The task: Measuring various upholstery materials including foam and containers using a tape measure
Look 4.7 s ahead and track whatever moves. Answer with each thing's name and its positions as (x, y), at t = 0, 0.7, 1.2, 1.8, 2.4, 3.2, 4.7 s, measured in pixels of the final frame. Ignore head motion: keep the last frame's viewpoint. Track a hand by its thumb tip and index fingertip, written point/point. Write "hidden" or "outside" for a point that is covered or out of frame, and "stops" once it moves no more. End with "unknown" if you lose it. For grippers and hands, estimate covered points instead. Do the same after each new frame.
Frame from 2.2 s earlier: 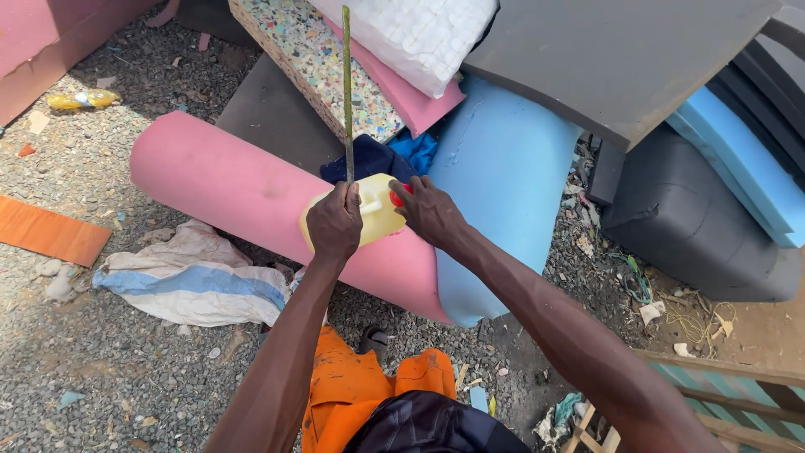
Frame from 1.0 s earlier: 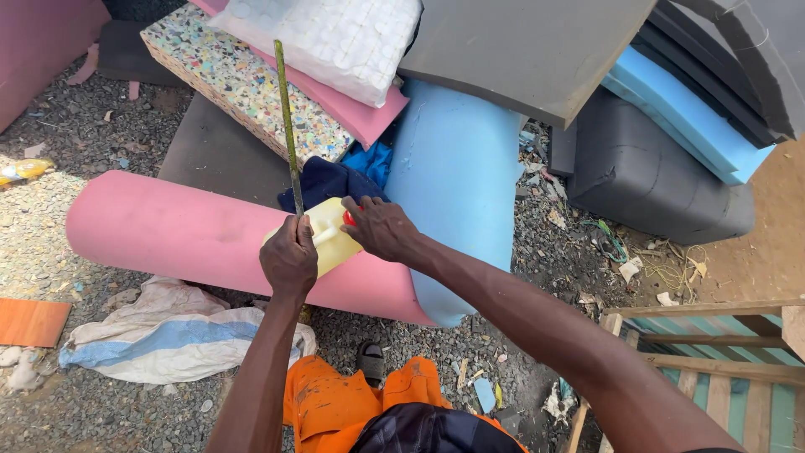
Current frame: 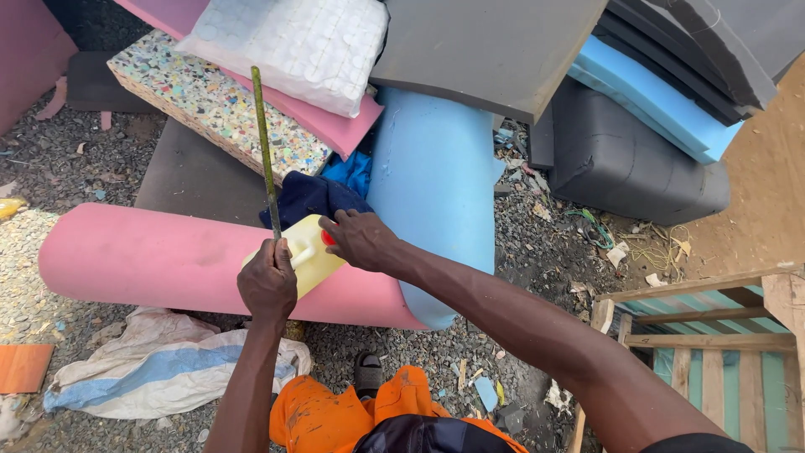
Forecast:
long thin greenish metal blade: (267, 157) (274, 157) (273, 152) (268, 154) (270, 154) (280, 147) (278, 161)
right hand: (326, 247)/(321, 219) (316, 235)/(338, 226) (321, 229)/(336, 200) (319, 244)/(320, 218) (314, 239)/(322, 221) (316, 228)/(328, 223) (304, 254)/(310, 271)

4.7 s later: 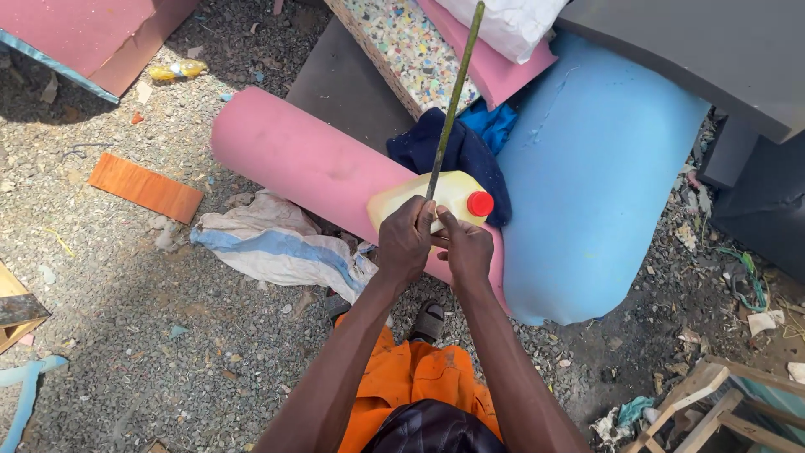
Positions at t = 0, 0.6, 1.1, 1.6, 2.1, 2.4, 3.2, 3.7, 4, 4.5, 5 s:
yellow plastic jerrycan with red cap: (428, 205) (404, 94) (406, 128) stops
long thin greenish metal blade: (454, 106) (206, 274) (202, 256) (288, 269) (339, 449) outside outside outside outside outside outside
left hand: (430, 199)/(429, 219) (231, 331)/(247, 345) (214, 313)/(231, 330) (273, 319)/(274, 341) outside outside outside outside outside outside outside
right hand: (438, 210)/(435, 227) (415, 92)/(435, 111) (412, 172)/(408, 153) (355, 395)/(354, 399) outside outside outside outside outside outside outside

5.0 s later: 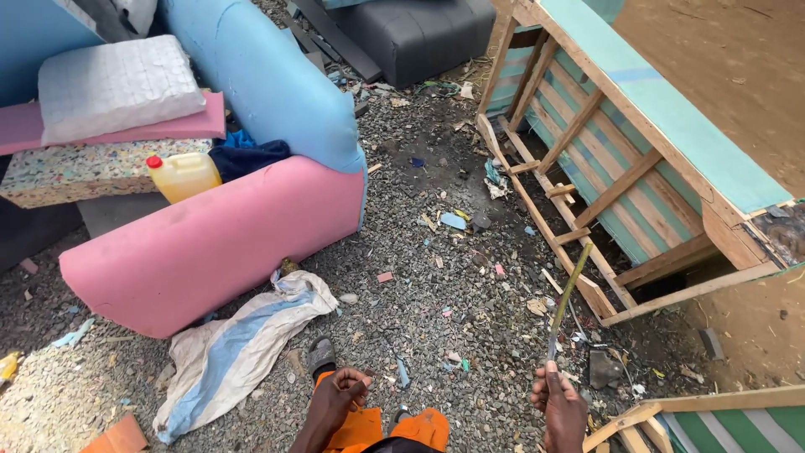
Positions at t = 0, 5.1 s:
long thin greenish metal blade: (565, 303) (595, 320)
right hand: (551, 363)/(536, 371) (604, 378)/(586, 380)

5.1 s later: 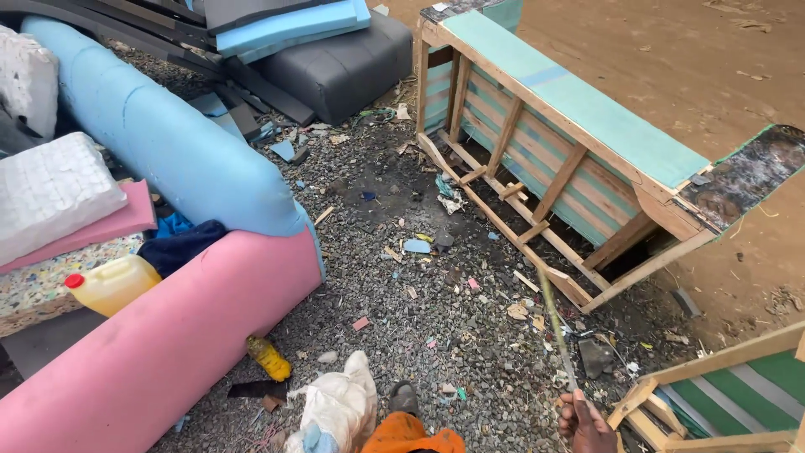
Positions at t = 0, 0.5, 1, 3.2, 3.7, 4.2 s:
long thin greenish metal blade: (557, 331) (640, 290) (753, 309) outside outside outside
white sack with blue stripe: hidden hidden (467, 246) hidden outside (720, 139)
right hand: (579, 390)/(564, 394) (643, 355)/(624, 351) (742, 365)/(718, 358) outside unknown

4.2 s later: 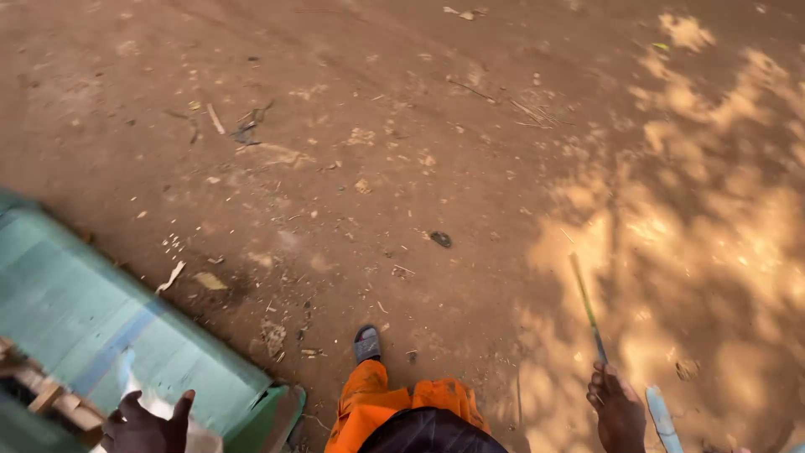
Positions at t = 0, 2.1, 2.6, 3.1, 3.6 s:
long thin greenish metal blade: (589, 311) (501, 254) (499, 257) (507, 245) (576, 247)
left hand: (194, 383)/(136, 388) (494, 271)/(491, 275) (495, 300)/(492, 302) (492, 284)/(491, 289) (489, 293)/(487, 297)
right hand: (606, 363)/(594, 359) (505, 297)/(507, 303) (511, 281)/(506, 290) (510, 275)/(502, 282) (566, 276)/(557, 281)

